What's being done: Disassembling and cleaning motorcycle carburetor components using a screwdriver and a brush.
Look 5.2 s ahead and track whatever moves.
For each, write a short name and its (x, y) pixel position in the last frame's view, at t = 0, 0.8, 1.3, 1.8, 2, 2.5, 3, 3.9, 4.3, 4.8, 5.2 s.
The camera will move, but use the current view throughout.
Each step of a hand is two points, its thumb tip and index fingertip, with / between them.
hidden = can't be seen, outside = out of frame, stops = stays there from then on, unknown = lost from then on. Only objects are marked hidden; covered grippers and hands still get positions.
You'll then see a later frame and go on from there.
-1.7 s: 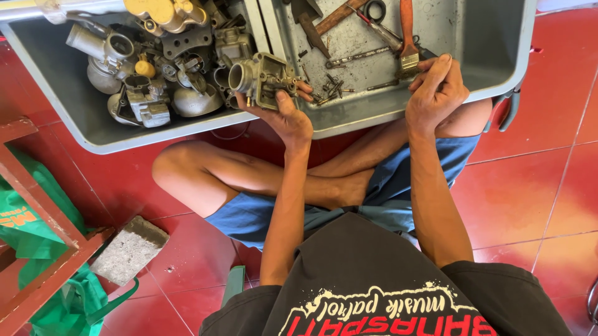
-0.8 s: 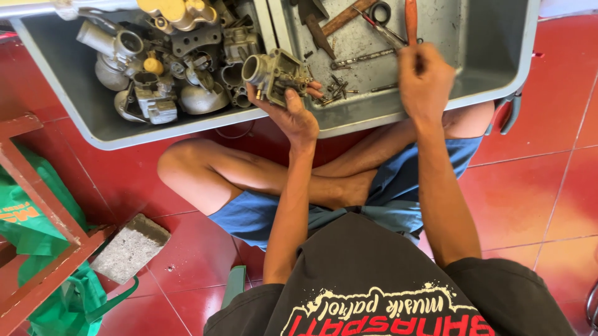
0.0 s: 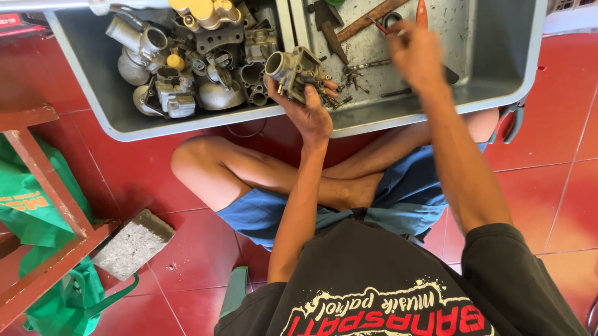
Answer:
silver carburetor body: (297, 74) (323, 79) (358, 126) (348, 126) (348, 124) (343, 104) (330, 100) (344, 131) (345, 132) (346, 131) (332, 136)
orange-handled paintbrush: (422, 21) (515, 72) (467, 129) (552, 177) (482, 164) (406, 210) (510, 165) (494, 196) (482, 188) (551, 183) outside
red-shafted metal screwdriver: (381, 27) (383, 48) stops
left hand: (308, 87)/(275, 67) (329, 92)/(323, 68) (387, 149)/(343, 84) (338, 137)/(314, 90) (325, 145)/(326, 90) (346, 136)/(311, 94) (327, 124)/(300, 89) (303, 136)/(360, 102) (306, 138)/(338, 98) (313, 140)/(321, 106) (288, 150)/(357, 114)
right hand: (394, 38)/(390, 32) (512, 60)/(534, 49) (434, 136)/(445, 143) (499, 160)/(521, 162) (435, 157)/(457, 167) (384, 195)/(387, 187) (482, 162)/(498, 149) (487, 198)/(504, 187) (462, 185)/(486, 172) (551, 191)/(561, 168) outside

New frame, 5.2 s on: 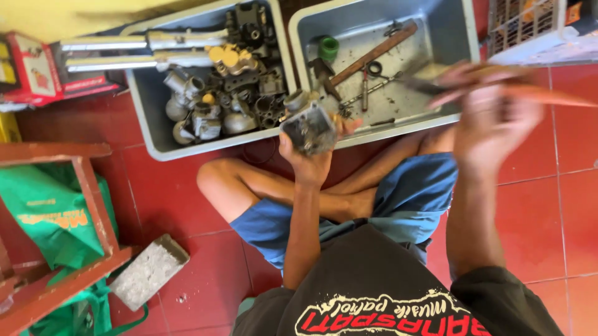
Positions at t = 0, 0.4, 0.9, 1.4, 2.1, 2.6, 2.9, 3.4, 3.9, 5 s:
silver carburetor body: (309, 124) (337, 141) (318, 145) (245, 138) (245, 155) (234, 131) (246, 126) (274, 133) (337, 87) (421, 32)
orange-handled paintbrush: (500, 91) (400, 162) (393, 150) (328, 102) (333, 108) stops
left hand: (279, 134)/(325, 109) (329, 137)/(355, 123) (298, 136)/(336, 125) (233, 149)/(262, 125) (296, 153)/(197, 169) (221, 144)/(260, 121) (229, 140)/(273, 112) (259, 152)/(278, 114) (352, 103)/(326, 81) (412, 47)/(392, 45)
right hand: (467, 83)/(483, 75) (381, 158)/(380, 153) (371, 152)/(377, 148) (329, 108)/(328, 98) (227, 119)/(219, 104) (225, 124)/(224, 101) (233, 131)/(231, 97) (298, 112)/(254, 84) (366, 104)/(360, 96) (418, 72)/(415, 70)

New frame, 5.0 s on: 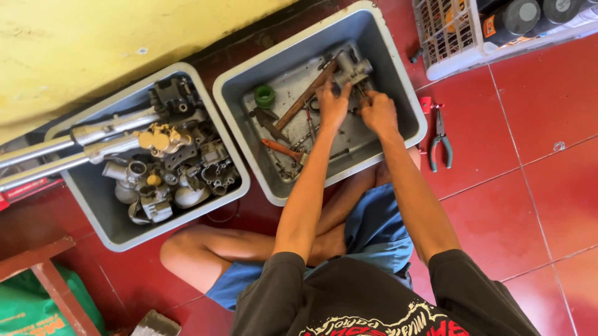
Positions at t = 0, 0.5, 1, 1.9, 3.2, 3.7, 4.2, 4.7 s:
orange-handled paintbrush: (283, 150) (283, 150) (283, 150) (283, 150) (283, 150) (283, 150) (299, 122) (308, 124)
wooden-handled hammer: (299, 103) (299, 103) (323, 79) (309, 96) (304, 99) stops
left hand: (349, 83)/(332, 79) (317, 74)/(314, 55) (318, 80)/(323, 67) (291, 106)/(293, 96) (272, 166)/(273, 151) (256, 167)/(236, 156) (253, 165)/(238, 154) (253, 161)/(241, 151)
right hand: (363, 102)/(361, 99) (360, 100)/(363, 100) (348, 108)/(351, 108) (344, 118)/(340, 104) (296, 136)/(290, 132) (270, 135)/(257, 109) (310, 137)/(292, 129) (300, 164)/(295, 164)

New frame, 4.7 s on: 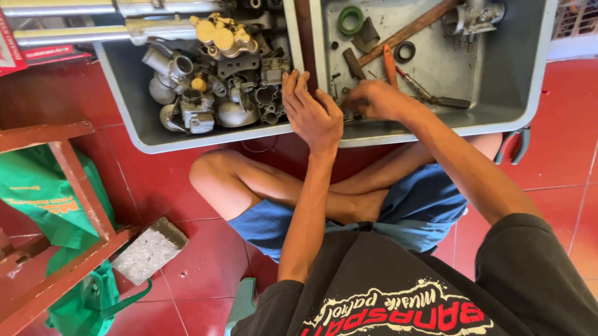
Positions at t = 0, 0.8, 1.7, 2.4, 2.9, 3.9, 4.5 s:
dark grey carburetor body: (197, 112) (197, 112) (197, 112) (208, 105) (183, 113) (263, 143) (298, 171)
left hand: (317, 90)/(308, 73) (318, 92)/(311, 76) (306, 88)/(289, 72) (234, 109)/(199, 87) (192, 111)/(175, 100) (229, 141)/(228, 123) (306, 167)/(279, 149)
right hand: (356, 110)/(350, 109) (379, 99)/(371, 89) (342, 84)/(343, 93) (289, 105)/(292, 108) (289, 101)/(290, 103) (332, 158)/(337, 149) (334, 172)/(332, 175)

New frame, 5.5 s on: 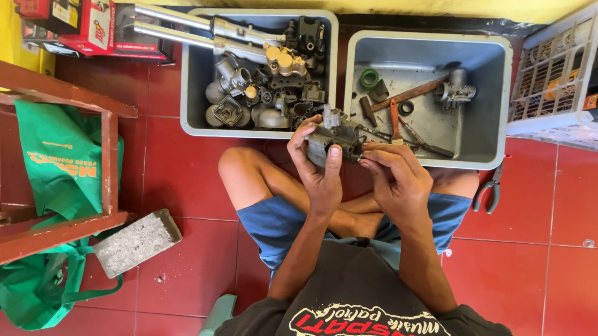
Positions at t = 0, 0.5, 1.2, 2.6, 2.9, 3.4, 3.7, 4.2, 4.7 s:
dark grey carburetor body: (335, 140) (340, 141) (338, 136) (344, 142) (344, 142) (348, 145) (330, 150) (339, 162) (353, 159)
red-shafted metal screwdriver: (412, 133) (412, 133) (412, 133) (412, 133) (412, 133) (412, 133) (412, 133) (411, 151) (410, 181)
left hand: (335, 146)/(314, 129) (347, 150)/(324, 129) (322, 146)/(309, 125) (341, 151)/(330, 126) (342, 151)/(332, 127) (325, 146)/(329, 123) (319, 145)/(314, 130) (326, 157)/(325, 141) (351, 174)/(342, 140)
right hand: (364, 155)/(368, 154) (355, 151)/(366, 156) (377, 162)/(385, 159) (350, 153)/(356, 139) (353, 148)/(353, 145) (426, 142)/(425, 127) (436, 135)/(443, 128) (438, 136)/(443, 135) (422, 192)/(435, 179)

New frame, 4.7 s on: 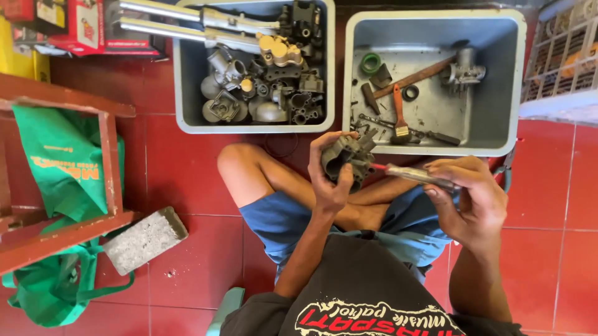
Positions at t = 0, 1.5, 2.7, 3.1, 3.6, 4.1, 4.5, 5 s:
dark grey carburetor body: (349, 157) (346, 159) (356, 148) (358, 145) (357, 146) (358, 146) (361, 145) (368, 147)
red-shafted metal screwdriver: (411, 175) (391, 175) (378, 167) (380, 162) (377, 158) (375, 154) (378, 151) (388, 147)
left hand: (349, 170)/(339, 135) (344, 173)/(336, 137) (357, 158)/(358, 130) (358, 156)/(359, 129) (361, 156)/(359, 131) (362, 156)/(361, 130) (366, 156)/(362, 130) (369, 160)/(371, 135)
right hand: (423, 187)/(438, 174) (404, 174)/(404, 163) (385, 177)/(381, 170) (383, 167)/(394, 154) (381, 166)/(380, 161) (381, 157)/(388, 161) (386, 150)/(386, 154) (379, 156)/(382, 161)

